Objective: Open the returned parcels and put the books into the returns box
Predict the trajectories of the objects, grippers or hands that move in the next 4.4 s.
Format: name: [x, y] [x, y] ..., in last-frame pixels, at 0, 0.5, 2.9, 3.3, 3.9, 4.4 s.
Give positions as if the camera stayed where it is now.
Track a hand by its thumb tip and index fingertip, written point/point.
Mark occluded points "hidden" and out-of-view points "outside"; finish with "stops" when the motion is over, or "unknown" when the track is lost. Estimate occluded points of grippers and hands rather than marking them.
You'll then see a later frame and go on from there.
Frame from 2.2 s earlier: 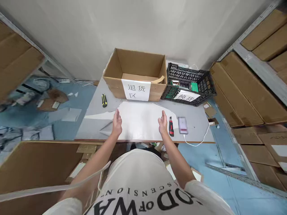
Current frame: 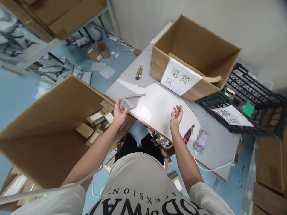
small taped cardboard parcel with white label: [109, 118] [109, 118] [108, 118] [101, 118] [80, 119] [77, 121]
left hand: [127, 109]/[120, 97] [51, 139]/[50, 129] unknown
right hand: [174, 112]/[181, 105] [108, 108]/[114, 98] [111, 117]/[113, 116] [106, 114]/[107, 115] [86, 114]/[87, 114] [87, 117]/[90, 112]

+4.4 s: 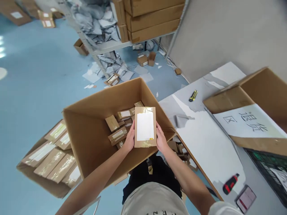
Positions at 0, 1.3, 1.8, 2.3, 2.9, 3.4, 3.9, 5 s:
small taped cardboard parcel with white label: [145, 127] [223, 154] [223, 155] [224, 152] [215, 148] [217, 150] [211, 148] [217, 148]
left hand: [134, 128]/[134, 120] [220, 149]/[217, 143] [225, 145]/[228, 140] [215, 145]/[212, 140] [207, 144]/[204, 138] [214, 140]/[205, 139] [200, 141]/[199, 137] [212, 136]/[205, 138]
right hand: [157, 127]/[155, 121] [237, 166]/[229, 158] [225, 175]/[221, 169] [239, 167]/[237, 162] [218, 167]/[223, 162] [231, 163]/[224, 166] [224, 167]/[221, 162] [233, 165]/[225, 164]

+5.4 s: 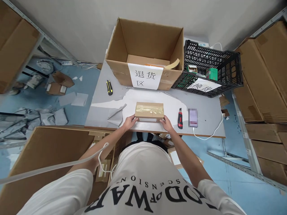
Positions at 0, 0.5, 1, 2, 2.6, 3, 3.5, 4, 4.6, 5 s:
red and black utility knife: [180, 119] [180, 119] [180, 119] [180, 116] [169, 119] [164, 115] [146, 110] [157, 112] [182, 115] [171, 119]
left hand: [138, 119]/[138, 117] [138, 110]/[137, 115] [138, 123]/[138, 117] [143, 113]/[140, 104] [149, 122]/[148, 105] [147, 122]/[146, 110] [142, 123]/[147, 119] [141, 122]/[147, 119] [141, 121]/[147, 118] [148, 121]/[148, 103]
right hand: [160, 120]/[160, 115] [160, 113]/[159, 116] [159, 124]/[160, 117] [177, 120]/[182, 116] [171, 122]/[172, 116] [165, 120]/[164, 112] [151, 114]/[143, 110] [163, 115]/[154, 112] [185, 121]/[181, 112] [170, 123]/[173, 116]

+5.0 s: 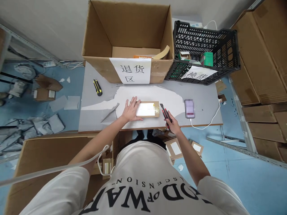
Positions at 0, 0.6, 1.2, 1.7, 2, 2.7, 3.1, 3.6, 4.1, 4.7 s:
small taped cardboard parcel with white label: [147, 109] [147, 110] [147, 111] [146, 110] [145, 109] [145, 107] [145, 107] [145, 107] [140, 106] [141, 106]
red and black utility knife: [166, 115] [167, 117] [166, 127] [170, 123] [163, 117] [154, 93] [161, 116] [159, 118] [155, 97] [160, 113]
left hand: [143, 119]/[140, 101] [143, 119]/[141, 102] [144, 120]/[141, 102] [140, 111]/[137, 98] [133, 104]/[133, 102] [141, 121]/[138, 120] [133, 101]/[133, 98] [138, 97]/[138, 95] [128, 113]/[126, 112] [134, 116]/[132, 99]
right hand: [166, 119]/[168, 111] [167, 121]/[166, 113] [167, 131]/[167, 122] [170, 126]/[171, 121] [163, 117]/[163, 115] [153, 93]/[155, 92] [161, 118]/[160, 115] [159, 118]/[159, 116] [155, 97]/[155, 96] [161, 115]/[163, 107]

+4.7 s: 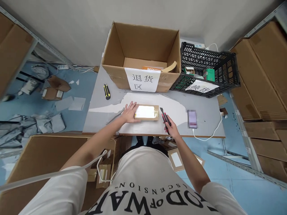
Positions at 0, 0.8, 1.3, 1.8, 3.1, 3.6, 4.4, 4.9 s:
red and black utility knife: [165, 120] [164, 122] [166, 129] [177, 120] [168, 120] stops
left hand: [139, 121]/[139, 105] [142, 122]/[140, 105] [141, 121]/[140, 105] [142, 119]/[140, 105] [145, 133]/[144, 118] [138, 124]/[140, 112] [131, 119]/[137, 111] [145, 121]/[139, 120]
right hand: [165, 122]/[168, 115] [165, 124]/[166, 116] [166, 132]/[165, 124] [178, 125]/[179, 120] [150, 108]/[150, 106] [150, 111]/[146, 107] [155, 119]/[149, 118] [149, 117]/[149, 118]

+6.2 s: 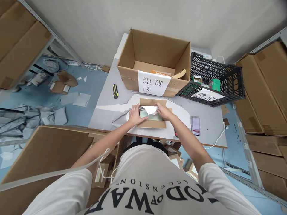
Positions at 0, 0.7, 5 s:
crumpled white packing paper: [149, 110] [121, 109] [120, 111]
left hand: [147, 117]/[140, 103] [120, 114]/[108, 107] [148, 123]/[149, 124]
right hand: [157, 110]/[153, 107] [157, 114]/[154, 114] [154, 117]/[158, 117]

